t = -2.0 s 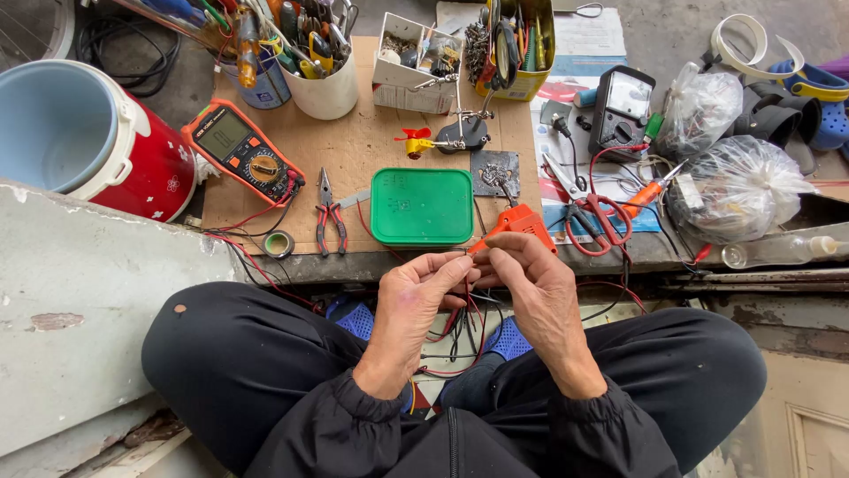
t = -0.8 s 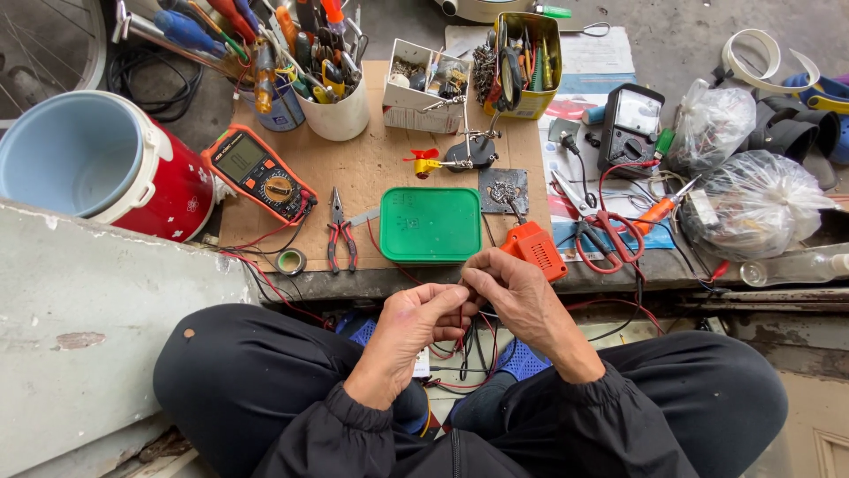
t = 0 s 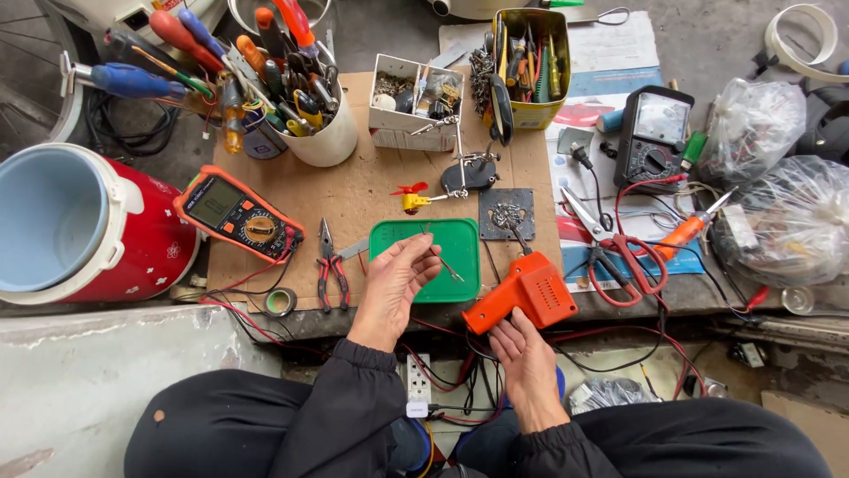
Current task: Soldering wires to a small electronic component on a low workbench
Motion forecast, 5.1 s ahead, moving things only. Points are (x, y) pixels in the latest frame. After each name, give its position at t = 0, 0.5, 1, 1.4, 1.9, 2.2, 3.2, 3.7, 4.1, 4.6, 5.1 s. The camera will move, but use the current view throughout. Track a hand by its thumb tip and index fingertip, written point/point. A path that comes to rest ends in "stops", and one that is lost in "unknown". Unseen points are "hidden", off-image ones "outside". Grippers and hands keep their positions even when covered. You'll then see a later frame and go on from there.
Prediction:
orange soldering gun: (533, 291) (558, 283) (563, 252) (507, 247) (497, 231) (493, 234) (477, 235) (474, 234) stops
right hand: (523, 317)/(507, 314) (528, 290)/(521, 299) (514, 298)/(519, 287) (469, 304)/(479, 292) (466, 294)/(470, 288) stops

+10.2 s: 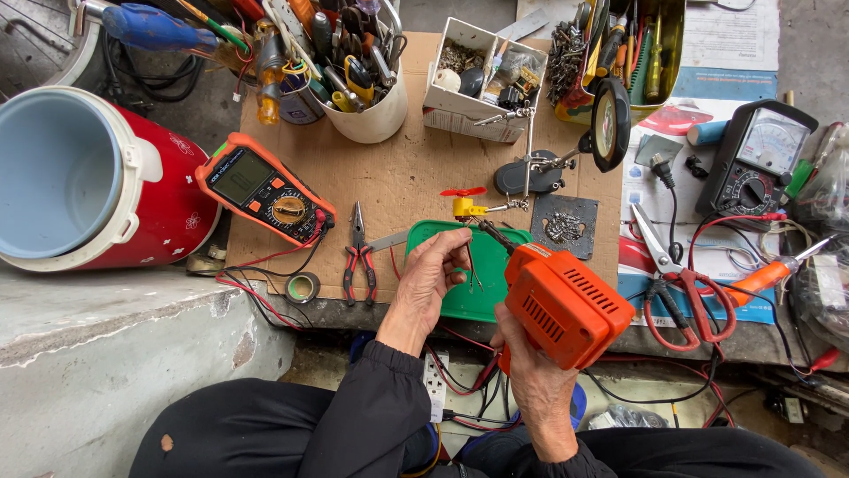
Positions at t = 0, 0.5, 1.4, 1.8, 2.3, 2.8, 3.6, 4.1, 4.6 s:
orange soldering gun: (564, 307) (573, 320) (576, 317) (577, 315) (578, 316) (564, 316) (573, 313) (583, 306) (574, 310)
short red and black wire: (470, 262) (471, 262) (474, 264) (475, 254) (463, 255) (466, 266) (463, 257) (465, 246) (460, 246)
left hand: (460, 233)/(465, 244) (461, 233)/(465, 242) (462, 233)/(467, 241) (467, 237)/(468, 243) (461, 234)/(457, 230) (454, 229)/(455, 232) (454, 231)/(456, 240) (462, 208)/(445, 195) (466, 202)/(457, 190)
right hand: (503, 316)/(512, 303) (511, 328)/(523, 315) (517, 322)/(527, 306) (517, 320)/(525, 309) (515, 323)/(523, 309) (505, 324)/(512, 315) (515, 319)/(518, 313) (527, 314)/(530, 307) (524, 319)/(518, 318)

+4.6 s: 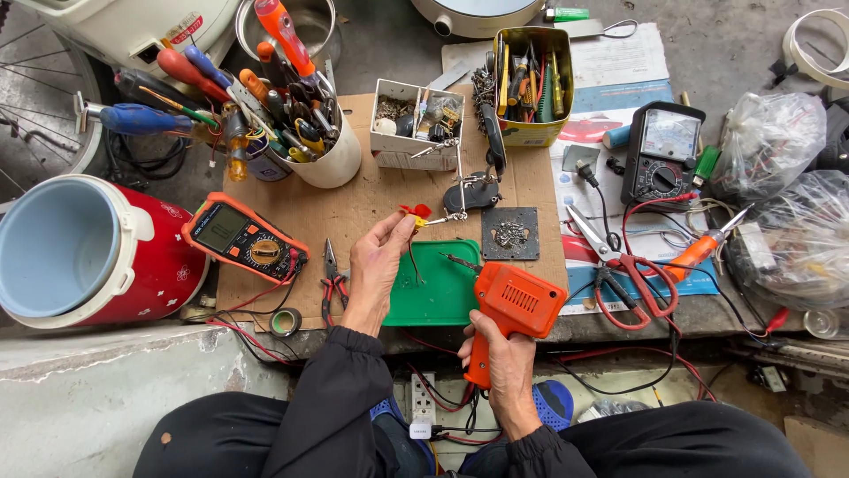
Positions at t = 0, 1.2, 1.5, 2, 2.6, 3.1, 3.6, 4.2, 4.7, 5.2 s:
orange soldering gun: (516, 301) (512, 299) (507, 300) (514, 290) (554, 301) (539, 296) stops
short red and black wire: (414, 262) (404, 261) (404, 269) (408, 244) (411, 266) (412, 241) (418, 240) (418, 241) (412, 261) (409, 265)
left hand: (409, 222)/(407, 216) (399, 234)/(402, 227) (405, 240)/(405, 238) (408, 241)/(411, 240) (415, 238)/(414, 234) (418, 242)/(417, 240) (417, 241)/(417, 242) (416, 243)/(418, 242) (416, 243)/(416, 243) (412, 244)/(412, 247)
right hand: (477, 317)/(475, 318) (475, 315)/(472, 319) (472, 315)/(468, 320) (495, 304)/(476, 325) (514, 301)/(512, 342) (435, 246)/(438, 242) (425, 230)/(426, 235) (424, 232)/(427, 237) (427, 231)/(428, 236) (418, 250)/(412, 235)

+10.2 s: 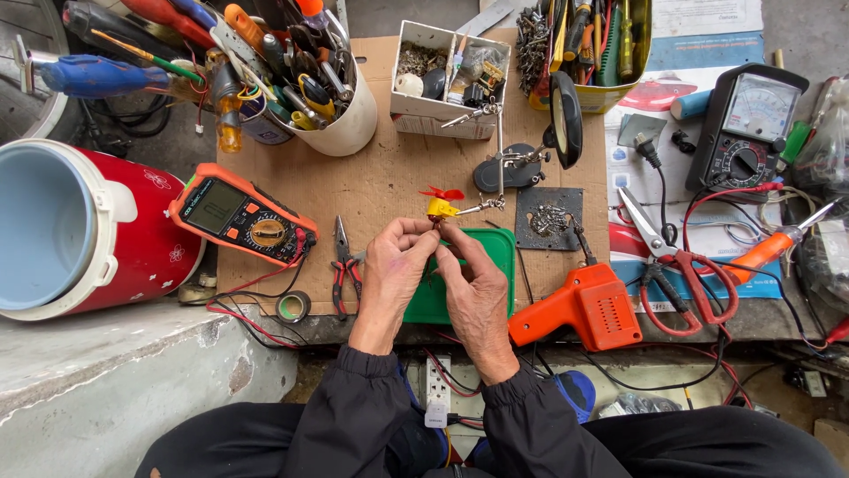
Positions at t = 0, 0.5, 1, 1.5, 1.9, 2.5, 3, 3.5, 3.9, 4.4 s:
orange soldering gun: (596, 305) (596, 305) (596, 305) (596, 305) (596, 305) (606, 314) (684, 365) (556, 298) (550, 282) (546, 277)
short red and black wire: (436, 242) (436, 240) (436, 228) (435, 224) stops
right hand: (442, 251)/(442, 225) (441, 251)/(442, 222) (459, 257)/(459, 232) (522, 302)/(516, 279) (555, 325)/(544, 329) (575, 297)/(569, 295) (577, 344)/(606, 314) (502, 317)/(513, 299) (500, 305)/(508, 294) (501, 300)/(508, 284)

